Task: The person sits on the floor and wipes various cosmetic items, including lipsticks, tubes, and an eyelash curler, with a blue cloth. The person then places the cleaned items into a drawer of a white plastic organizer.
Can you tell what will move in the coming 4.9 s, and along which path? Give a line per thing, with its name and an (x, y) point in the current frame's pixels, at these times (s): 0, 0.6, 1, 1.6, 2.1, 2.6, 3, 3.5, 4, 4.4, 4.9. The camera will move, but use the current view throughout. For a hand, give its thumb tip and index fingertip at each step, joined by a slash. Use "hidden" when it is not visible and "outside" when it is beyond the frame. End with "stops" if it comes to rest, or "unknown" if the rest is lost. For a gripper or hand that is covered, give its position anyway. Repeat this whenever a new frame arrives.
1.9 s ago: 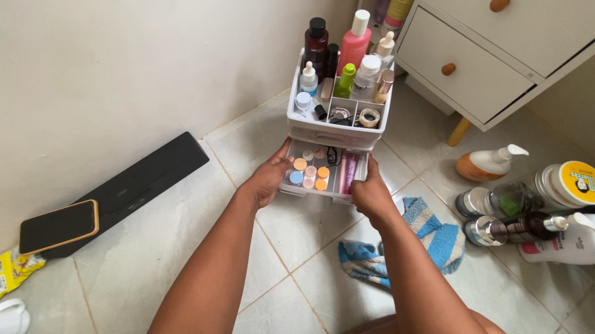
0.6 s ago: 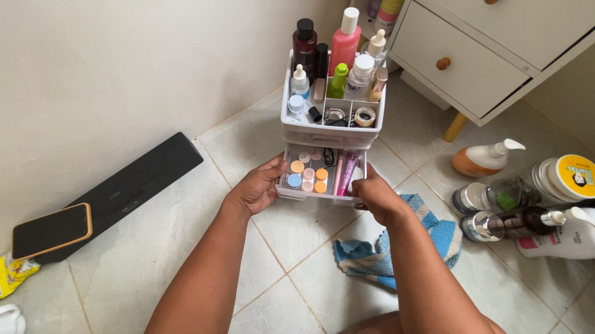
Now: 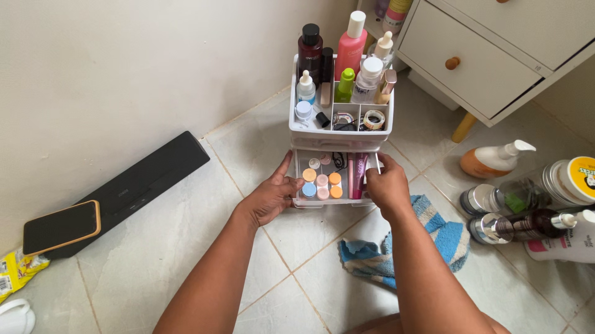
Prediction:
white plastic cosmetics organizer: (341, 111) (346, 113) (338, 111) (338, 111) (343, 112) (341, 112) (339, 114) (330, 113) (330, 113) (332, 109) (330, 107)
clear plastic drawer with small cosmetics: (335, 178) (339, 179) (332, 179) (333, 179) (336, 181) (335, 181) (336, 183) (320, 181) stops
left hand: (302, 180)/(292, 156) (305, 150)/(295, 141) (300, 142)/(293, 140) (298, 143)/(293, 141) (300, 143)/(297, 142) (299, 142)/(300, 146) (295, 143)/(300, 141) (282, 134)/(292, 131) (287, 135)/(294, 132) (287, 134)/(290, 125) (289, 168)/(288, 145)
right hand: (370, 170)/(376, 153) (373, 180)/(378, 155) (369, 180)/(373, 153) (367, 179)/(368, 155) (372, 179)/(375, 158) (371, 171)/(377, 156) (365, 164)/(365, 140) (366, 152)/(356, 146) (367, 148)/(353, 141) (371, 144)/(356, 142) (367, 144)/(360, 139)

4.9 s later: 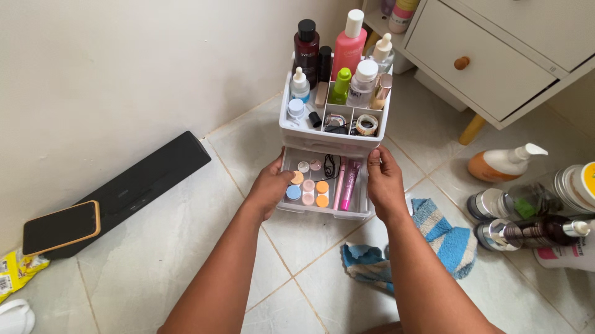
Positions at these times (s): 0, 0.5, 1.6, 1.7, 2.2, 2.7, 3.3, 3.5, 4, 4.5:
white plastic cosmetics organizer: (335, 111) (337, 113) (327, 125) (327, 125) (327, 125) (327, 125) (330, 107) stops
clear plastic drawer with small cosmetics: (325, 184) (325, 186) (253, 230) (250, 230) (228, 230) stops
blue and grey striped cloth: (411, 248) (411, 248) (418, 254) (418, 255) (373, 244) (352, 204) (373, 204) (373, 204) (385, 214) (396, 198)
left hand: (292, 172)/(292, 149) (293, 179)/(299, 163) (223, 217)/(216, 200) (221, 218)/(215, 200) (242, 209)/(222, 182) (317, 165)/(316, 167) (357, 166)/(356, 154) (351, 172)/(354, 167) (371, 175)/(371, 168) (381, 145)/(373, 150)
right hand: (373, 149)/(366, 143) (375, 146)/(366, 145) (364, 270)/(364, 249) (353, 241)/(361, 231) (347, 197)/(353, 212) (373, 169)/(377, 146) (364, 179)/(363, 146) (367, 179)/(370, 146) (382, 163)/(378, 168) (440, 155)/(429, 160)

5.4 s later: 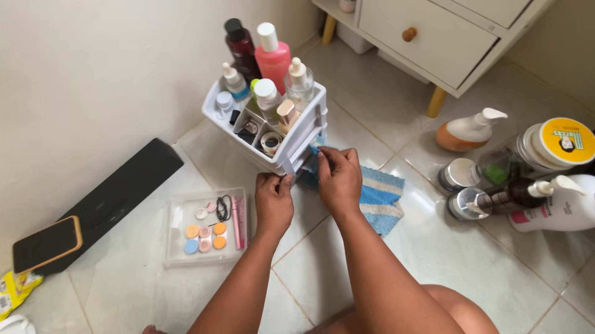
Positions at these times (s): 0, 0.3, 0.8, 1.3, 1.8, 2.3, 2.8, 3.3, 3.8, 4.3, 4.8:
white plastic cosmetics organizer: (270, 128) (265, 135) (266, 137) (261, 140) (277, 143) (282, 138) (283, 136) (273, 138) (281, 139) stops
blue and grey striped cloth: (370, 193) (357, 193) (351, 197) (352, 197) (358, 205) (359, 200) (363, 185) (378, 197) (376, 195) (366, 200) (374, 201)
left hand: (288, 178)/(287, 178) (286, 186)/(277, 182) (282, 185)/(279, 183) (277, 191)/(274, 187) (258, 189)/(260, 191) (248, 183)/(249, 178) (296, 185)/(262, 182) (272, 179)/(266, 170) (272, 179)/(268, 171) (274, 175)/(268, 168) (270, 175)/(265, 164)
right hand: (320, 157)/(319, 151) (294, 185)/(288, 174) (288, 186)/(287, 178) (294, 191)/(285, 181) (319, 176)/(307, 174) (313, 188)/(307, 184) (390, 143)/(388, 149) (328, 162)/(328, 148) (340, 143)/(344, 137) (302, 184)/(302, 175) (332, 176)/(328, 177)

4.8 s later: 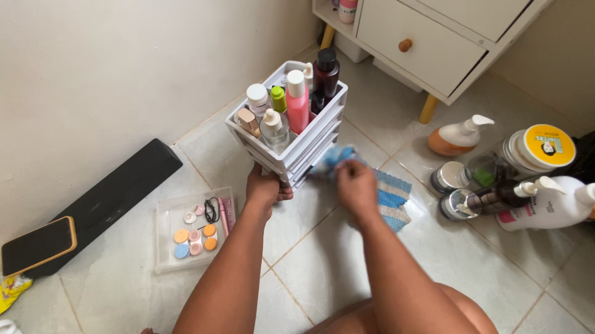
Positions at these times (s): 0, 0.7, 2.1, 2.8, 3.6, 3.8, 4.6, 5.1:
white plastic cosmetics organizer: (289, 128) (296, 124) (296, 130) (298, 131) (285, 126) (282, 128) (274, 134) (279, 130)
blue and grey striped cloth: (381, 190) (368, 191) (356, 189) (375, 199) (369, 201) (380, 206) (371, 193) (367, 195)
left hand: (278, 164)/(272, 154) (279, 164)/(273, 152) (268, 159)/(272, 159) (267, 159)/(272, 160) (246, 148)/(249, 143) (251, 149)/(229, 143) (280, 177)/(271, 173) (281, 170)/(273, 170)
right hand: (341, 165)/(336, 167) (316, 185)/(314, 180) (371, 147)/(374, 152) (331, 165)/(334, 158) (338, 173)/(329, 167) (336, 175)/(329, 167) (324, 169)/(318, 159) (314, 181)/(307, 174)

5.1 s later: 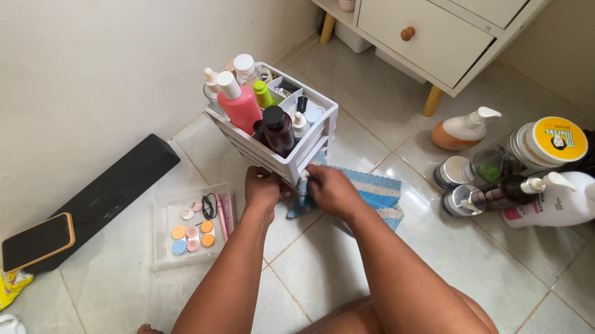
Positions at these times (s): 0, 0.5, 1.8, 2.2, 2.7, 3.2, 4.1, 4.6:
white plastic cosmetics organizer: (276, 128) (271, 128) (274, 133) (274, 132) (279, 137) (299, 124) stops
blue and grey striped cloth: (366, 193) (364, 196) (376, 198) (378, 196) (347, 188) (361, 199) (370, 208) (414, 207)
left hand: (279, 168)/(271, 169) (273, 170)/(270, 167) (254, 173)/(259, 159) (258, 176)/(261, 158) (261, 164)/(265, 157) (284, 159)/(270, 148) (290, 161)/(282, 149) (287, 162)/(281, 149)
right hand: (312, 180)/(305, 172) (310, 185)/(306, 174) (327, 164)/(336, 160) (323, 162)/(334, 162) (324, 129)/(337, 131) (361, 168)/(372, 169) (322, 204)/(321, 201) (341, 188)/(355, 168)

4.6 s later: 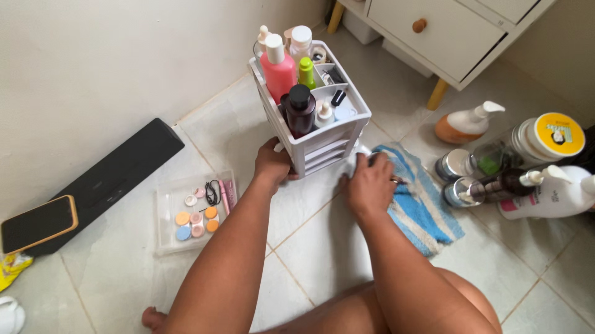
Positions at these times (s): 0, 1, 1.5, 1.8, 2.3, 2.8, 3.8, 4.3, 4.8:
white plastic cosmetics organizer: (311, 111) (305, 110) (325, 113) (344, 124) (345, 118) (351, 116) (295, 111) (303, 114) (332, 115)
blue and grey striped cloth: (414, 199) (381, 206) (354, 201) (328, 217) (323, 213) (321, 208) (330, 217) (337, 214) (345, 223)
left hand: (291, 151)/(286, 139) (247, 136)/(237, 118) (266, 150)/(272, 127) (288, 179)/(300, 161) (277, 140)/(274, 120) (297, 108)/(296, 96) (259, 148)/(254, 146) (276, 168)/(278, 166) (303, 188)/(309, 170)
right hand: (343, 179)/(358, 161) (321, 170)/(330, 163) (299, 168)/(304, 166) (305, 172)/(306, 170) (305, 175)/(310, 174) (298, 165)/(305, 165) (316, 167)/(326, 159) (335, 164)/(340, 163) (330, 174)/(335, 166)

